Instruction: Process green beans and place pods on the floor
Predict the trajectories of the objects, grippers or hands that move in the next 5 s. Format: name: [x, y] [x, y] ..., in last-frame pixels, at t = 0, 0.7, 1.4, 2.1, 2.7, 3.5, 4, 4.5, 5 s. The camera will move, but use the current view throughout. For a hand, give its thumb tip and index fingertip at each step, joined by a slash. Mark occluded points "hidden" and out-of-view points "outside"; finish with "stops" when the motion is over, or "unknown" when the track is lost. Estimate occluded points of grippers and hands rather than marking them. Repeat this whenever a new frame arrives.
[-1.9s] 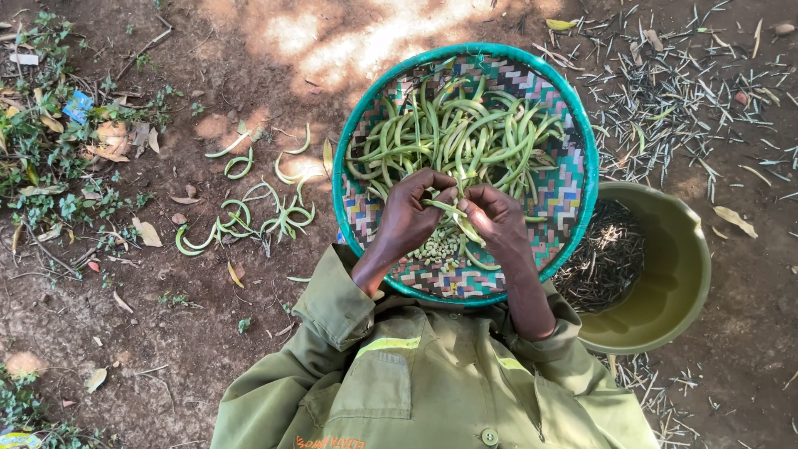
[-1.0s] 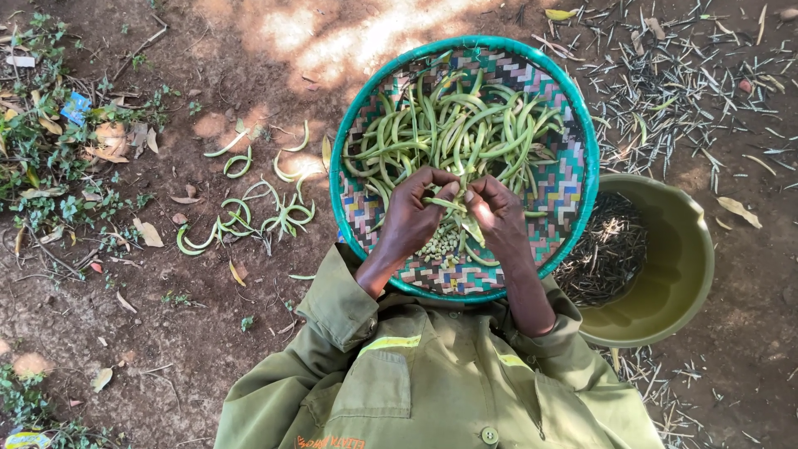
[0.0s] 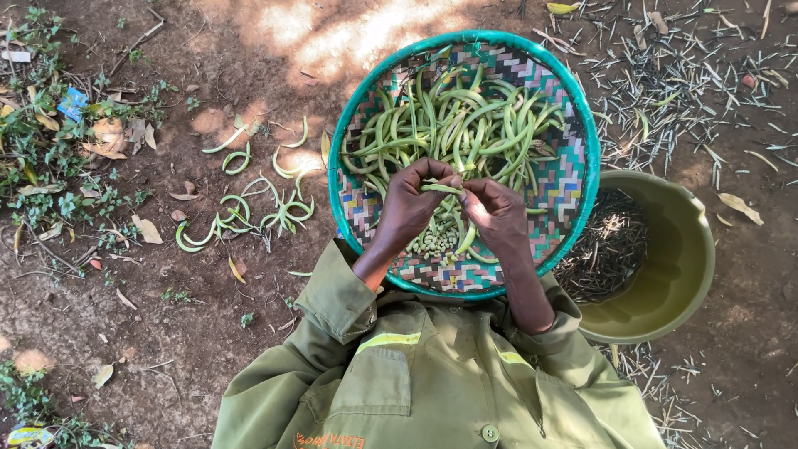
green bean pod: [446, 190] [445, 191] [440, 186] [440, 189] [450, 204] [429, 194] [442, 208] [457, 214] [458, 217]
left hand: [461, 177]/[456, 176] [460, 185]/[457, 192] [455, 177]/[449, 181] [454, 178]/[454, 174] [455, 192]/[463, 179] [434, 176]/[437, 182] [454, 198]/[455, 188] [476, 215]/[476, 204] [455, 203]/[469, 195]
right hand: [457, 193]/[457, 189] [459, 201]/[456, 200] [455, 195]/[454, 191] [456, 195]/[462, 190] [464, 189]/[461, 183] [469, 185]/[466, 188] [477, 175]/[468, 173] [469, 179]/[463, 179] [483, 176]/[472, 177]

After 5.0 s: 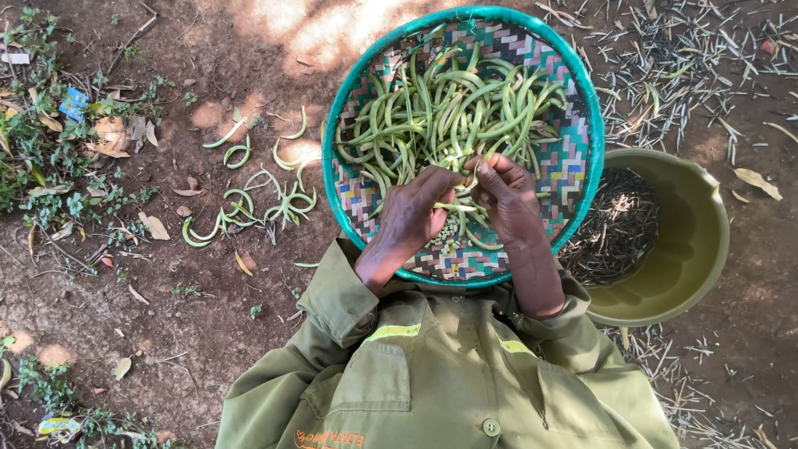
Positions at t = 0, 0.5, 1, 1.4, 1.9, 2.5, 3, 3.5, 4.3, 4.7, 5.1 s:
green bean pod: [456, 206] [459, 195] [469, 186] [483, 164] [575, 110] [252, 233] stops
green bean pod: hidden hidden hidden hidden [466, 213] [456, 196] [448, 183] [455, 195] [453, 194] [452, 193] [442, 199]
left hand: [453, 191]/[466, 183] [442, 203]/[449, 197] [451, 204]/[460, 191] [423, 168]/[436, 159] [467, 176]/[470, 182] [437, 169]/[439, 154] [455, 179]/[467, 152] [451, 174]/[462, 160] [452, 167]/[453, 158] [447, 164]/[449, 152] [452, 166]/[446, 166]
right hand: [482, 163]/[470, 164] [492, 160]/[470, 157] [494, 156]/[485, 157] [523, 150]/[515, 142] [609, 128]/[618, 112] [446, 173]/[432, 183] [449, 189]/[440, 185] [446, 186]/[436, 181] [448, 179]/[439, 179] [453, 172]/[439, 170] [438, 177]/[439, 173]

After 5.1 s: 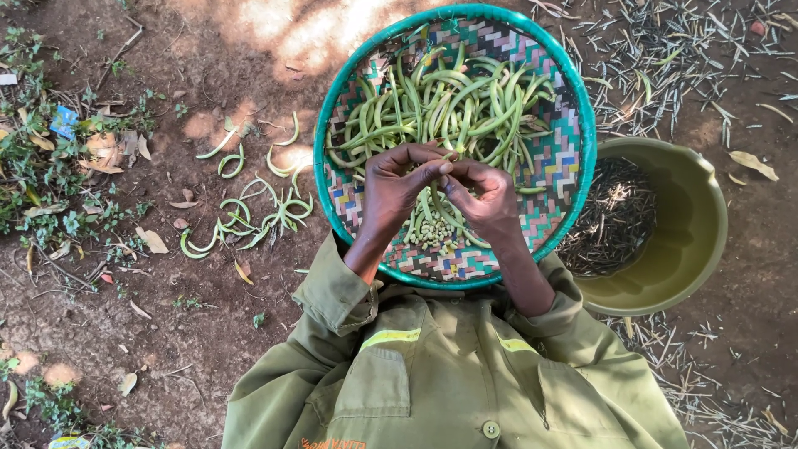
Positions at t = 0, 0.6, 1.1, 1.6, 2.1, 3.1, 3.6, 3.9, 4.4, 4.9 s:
green bean pod: [441, 197] [449, 211] [456, 211] [453, 194] [448, 186] [437, 171] [436, 167] stops
left hand: [450, 164]/[444, 164] [456, 171]/[453, 170] [455, 166]/[454, 169] [450, 167]/[450, 162] [438, 158]/[438, 160] [425, 163]/[432, 156] [427, 162]/[432, 162] [429, 163]/[422, 157] [433, 159]/[434, 154] [428, 162]/[430, 157]
right hand: [437, 175]/[437, 171] [443, 184]/[447, 183] [449, 183]/[449, 180] [458, 169]/[458, 170] [448, 168]/[446, 160] [441, 177]/[441, 170] [437, 177]/[439, 166] [441, 175]/[447, 164] [446, 172]/[446, 166] [440, 181]/[445, 168]

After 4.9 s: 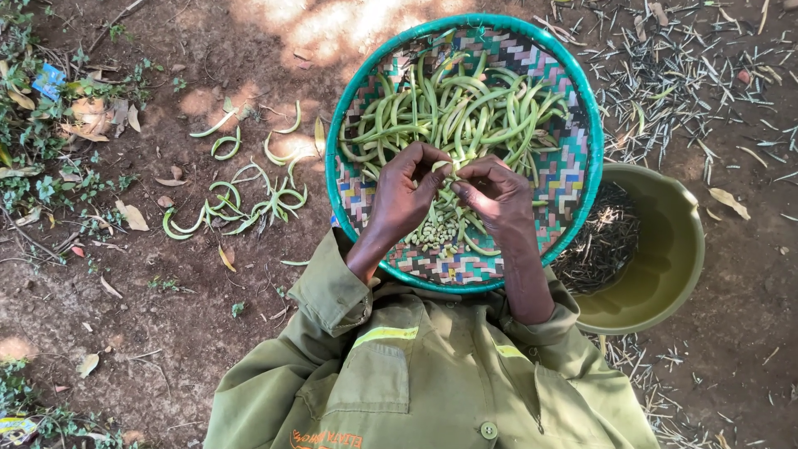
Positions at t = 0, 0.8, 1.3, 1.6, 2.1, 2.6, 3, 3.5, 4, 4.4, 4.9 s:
green bean pod: [446, 168] [452, 169] [458, 173] [464, 169] [472, 175] [486, 170] [475, 163] [481, 169] [482, 171] [486, 174] [476, 172]
left hand: [447, 162]/[449, 157] [457, 177]/[454, 171] [458, 177]/[461, 177] [458, 176]/[460, 171] [457, 181]/[463, 176] [462, 182]/[465, 178] [454, 174]/[456, 168] [457, 179]/[458, 171] stops
right hand: [453, 183]/[459, 171] [460, 185]/[453, 179] [456, 193]/[455, 190] [452, 191]/[449, 185] [455, 200]/[456, 200] [452, 197]/[456, 196] [445, 190]/[440, 179] [447, 190]/[449, 188] [454, 189]/[452, 190] [453, 189]/[457, 193] [459, 191]/[458, 193]

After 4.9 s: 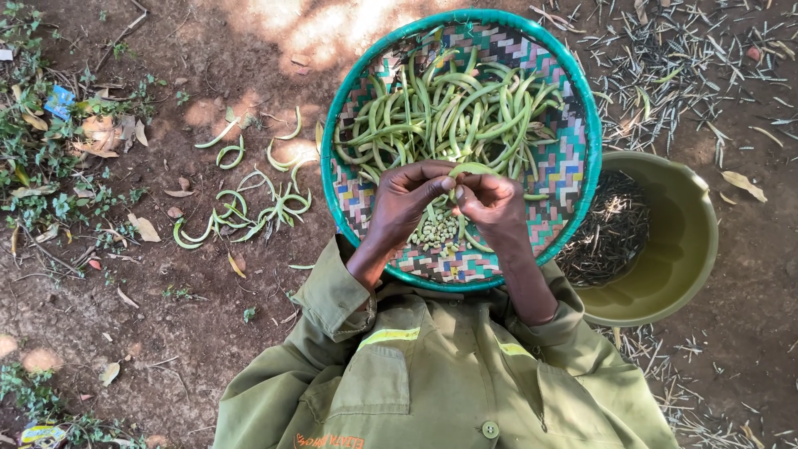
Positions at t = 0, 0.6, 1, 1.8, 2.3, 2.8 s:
green bean pod: [470, 168] [445, 182] [444, 171] [452, 181] stops
left hand: [454, 180]/[457, 170] [450, 183]/[460, 176] [455, 175]/[454, 162] [449, 171]/[447, 182] [445, 168]/[451, 166] [440, 164]/[446, 163]
right hand: [455, 188]/[454, 190] [467, 180]/[465, 179] [464, 177]/[464, 181] [458, 176]/[458, 174] [454, 181]/[453, 179] [457, 175]/[462, 165]

